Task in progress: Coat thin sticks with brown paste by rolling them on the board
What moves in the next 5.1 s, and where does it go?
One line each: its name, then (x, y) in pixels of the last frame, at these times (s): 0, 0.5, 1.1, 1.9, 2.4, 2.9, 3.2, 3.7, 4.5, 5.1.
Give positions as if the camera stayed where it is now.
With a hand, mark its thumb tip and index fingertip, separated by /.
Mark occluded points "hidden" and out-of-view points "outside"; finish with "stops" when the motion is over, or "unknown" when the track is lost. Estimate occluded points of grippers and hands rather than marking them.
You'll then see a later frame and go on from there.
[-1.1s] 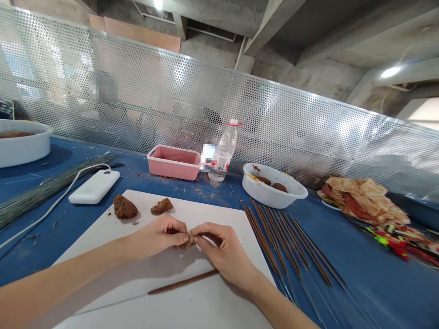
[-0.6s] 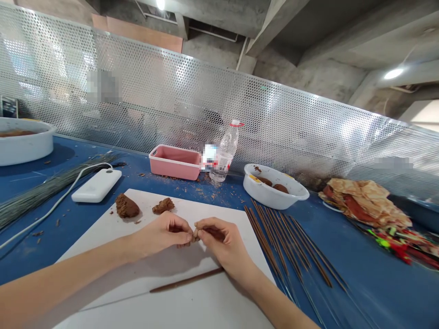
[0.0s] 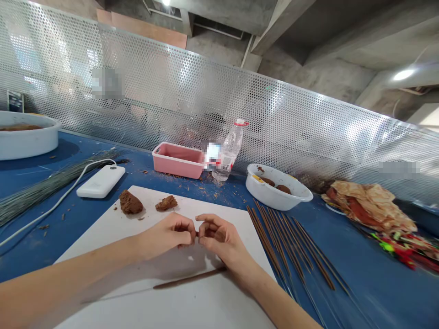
left hand: (190, 242)/(186, 245) (190, 244)/(188, 247) (192, 238)/(191, 245) (199, 225)/(198, 230) (201, 227)/(196, 229) (203, 226)/(195, 232) (200, 221)/(194, 232) (202, 223)/(193, 227) (202, 226)/(202, 230) (201, 213)/(199, 223)
right hand: (197, 240)/(195, 221) (199, 244)/(195, 222) (196, 241)/(197, 218) (199, 230)/(201, 221) (197, 230)/(199, 225) (199, 230)/(197, 225) (198, 230)/(198, 224) (200, 226)/(202, 221) (201, 226)/(204, 214) (203, 223)/(204, 215)

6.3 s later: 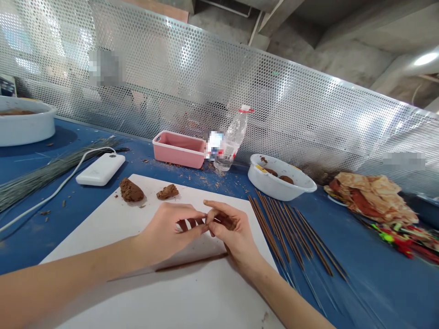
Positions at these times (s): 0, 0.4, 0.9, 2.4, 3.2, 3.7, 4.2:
left hand: (205, 225)/(210, 232) (206, 225)/(207, 234) (205, 225)/(207, 234) (208, 216)/(218, 223) (210, 217)/(214, 223) (206, 215)/(210, 221) (210, 211)/(213, 217)
right hand: (206, 225)/(202, 204) (207, 225)/(201, 213) (207, 224)/(204, 217) (211, 218)/(210, 212) (208, 217)/(207, 214) (207, 216)/(206, 213) (207, 215)/(208, 210)

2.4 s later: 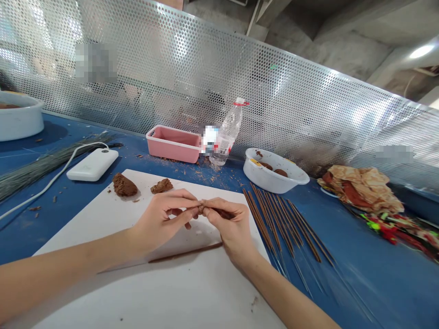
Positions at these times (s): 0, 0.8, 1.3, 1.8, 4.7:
right hand: (201, 210)/(200, 204) (198, 209)/(197, 207) (196, 208)/(195, 205) (197, 207)/(198, 202) (174, 197)/(184, 184)

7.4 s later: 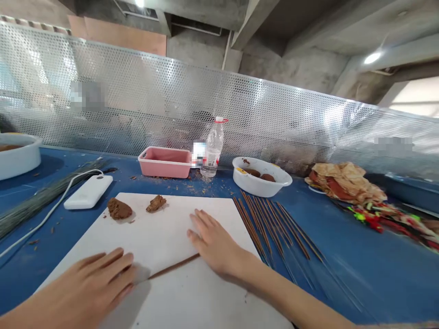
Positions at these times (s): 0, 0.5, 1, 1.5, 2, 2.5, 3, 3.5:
thin stick coated in brown paste: (181, 263) (188, 252) (189, 249) (187, 257) (192, 262) (189, 270) (185, 278) (186, 273)
left hand: (115, 282)/(133, 283) (116, 271)/(143, 265) (99, 275)/(125, 269) (112, 278)/(125, 277) (117, 293)/(128, 293) (117, 301)/(115, 317) (119, 306)/(117, 312) (116, 311)/(124, 308)
right hand: (189, 232)/(191, 215) (169, 222)/(177, 206) (167, 225)/(173, 207) (162, 233)/(167, 214) (147, 254)/(160, 225) (139, 271)/(153, 235) (126, 284)/(139, 244) (146, 267)/(149, 238)

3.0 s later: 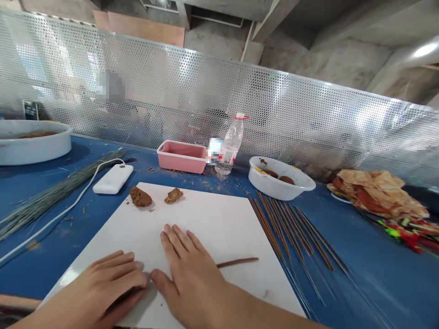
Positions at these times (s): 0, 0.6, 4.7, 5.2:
thin stick coated in brown paste: (206, 268) (206, 264) (205, 266) (208, 258)
right hand: (153, 266)/(161, 230) (169, 253)/(170, 226) (188, 245)/(192, 218) (178, 244)/(185, 217)

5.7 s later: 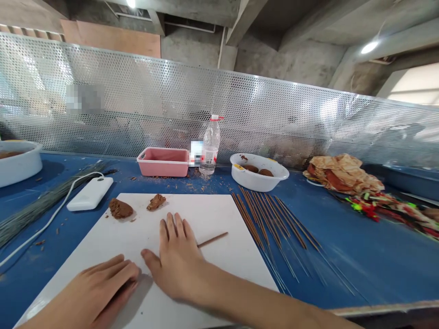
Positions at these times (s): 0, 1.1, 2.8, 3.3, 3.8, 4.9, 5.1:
thin stick coated in brown paste: (185, 252) (187, 267) (185, 264) (183, 250) (181, 259) (186, 257) (189, 264)
left hand: (133, 280)/(135, 285) (132, 282)/(137, 284) (126, 285)/(134, 280) (133, 259)/(129, 271) (133, 269)/(135, 272) unknown
right hand: (142, 251)/(162, 220) (148, 258)/(158, 229) (161, 253)/(165, 227) (165, 232)/(167, 215) (169, 230)/(168, 216) (168, 230)/(172, 214) (159, 246)/(168, 221)

